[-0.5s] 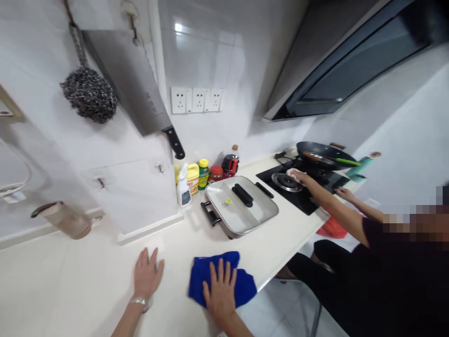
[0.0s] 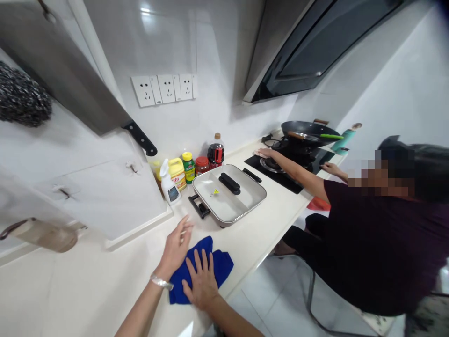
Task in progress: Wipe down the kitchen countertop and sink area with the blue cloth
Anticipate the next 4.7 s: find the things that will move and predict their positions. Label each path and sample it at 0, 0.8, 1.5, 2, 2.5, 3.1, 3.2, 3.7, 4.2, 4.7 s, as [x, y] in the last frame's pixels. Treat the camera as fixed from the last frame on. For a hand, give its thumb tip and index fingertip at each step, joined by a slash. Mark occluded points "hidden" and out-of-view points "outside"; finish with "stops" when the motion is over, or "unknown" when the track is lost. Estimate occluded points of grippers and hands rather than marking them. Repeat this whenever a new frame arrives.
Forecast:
blue cloth: [201, 271] [221, 264] [195, 247] [183, 219] [184, 220] [204, 274] [219, 269] [243, 261] [200, 259] [119, 282]
left hand: [187, 234]/[188, 220] [127, 270]/[113, 268] [124, 276]/[111, 273] [122, 281]/[110, 276] unknown
right hand: [182, 286]/[187, 259] [215, 277]/[216, 250] [181, 256]/[186, 236] [179, 223]/[180, 211] [178, 223]/[180, 212] [195, 284]/[193, 262] [211, 273]/[210, 254] [232, 261]/[239, 248] [186, 257]/[197, 245] [102, 300]/[110, 273]

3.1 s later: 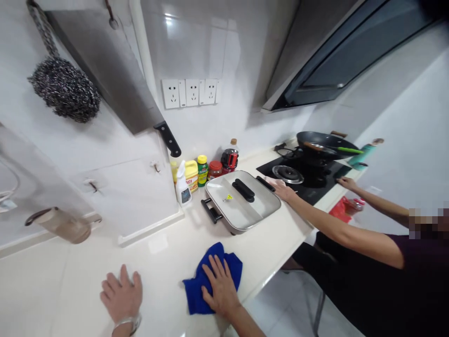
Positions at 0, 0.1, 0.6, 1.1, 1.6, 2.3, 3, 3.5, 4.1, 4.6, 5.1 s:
blue cloth: [214, 279] [230, 276] [253, 270] [209, 263] [129, 278] [161, 290] [167, 293] [194, 281] [193, 262] [186, 230] [159, 269]
left hand: [134, 276]/[122, 268] [133, 277]/[122, 269] [91, 285]/[86, 276] [87, 292]/[78, 281] [84, 294]/[76, 283] [89, 291]/[79, 281] [87, 298]/[78, 284] stops
right hand: [205, 289]/[203, 266] [221, 279]/[220, 260] [242, 269]/[249, 256] [195, 260]/[206, 249] [112, 295]/[120, 268] [160, 321]/[158, 297] [169, 317]/[166, 295] [208, 276]/[210, 261] [184, 267]/[193, 251] [178, 232]/[187, 220] [149, 282]/[158, 257]

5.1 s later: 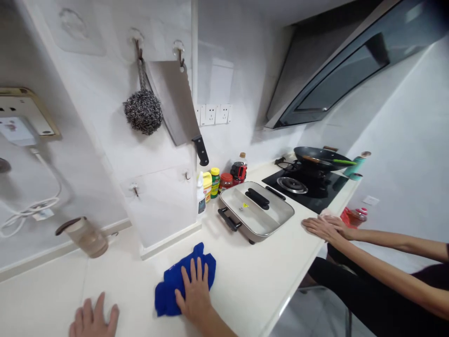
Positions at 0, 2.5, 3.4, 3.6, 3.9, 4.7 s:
blue cloth: [184, 280] [215, 282] [206, 269] [183, 263] [134, 306] outside
right hand: [175, 294]/[182, 267] [214, 299]/[206, 277] [200, 276]/[205, 258] [176, 270]/[183, 253] [127, 327]/[127, 298] [196, 326]/[196, 298]

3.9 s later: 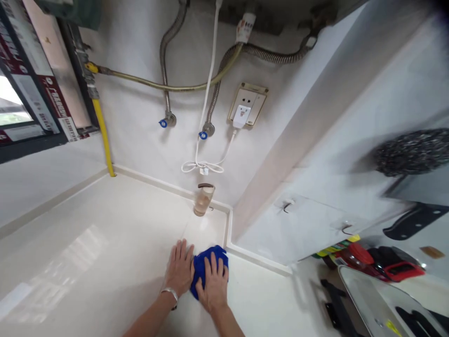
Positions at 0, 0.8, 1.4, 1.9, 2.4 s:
blue cloth: [209, 270] [226, 330] [222, 333] outside outside
left hand: [192, 263]/[193, 246] [204, 314]/[207, 303] [203, 316]/[210, 301] [209, 276]/[212, 263] [203, 274]/[205, 260]
right hand: [200, 278]/[207, 258] outside/[261, 331] outside/[242, 335] outside/[289, 329] outside/[274, 331]

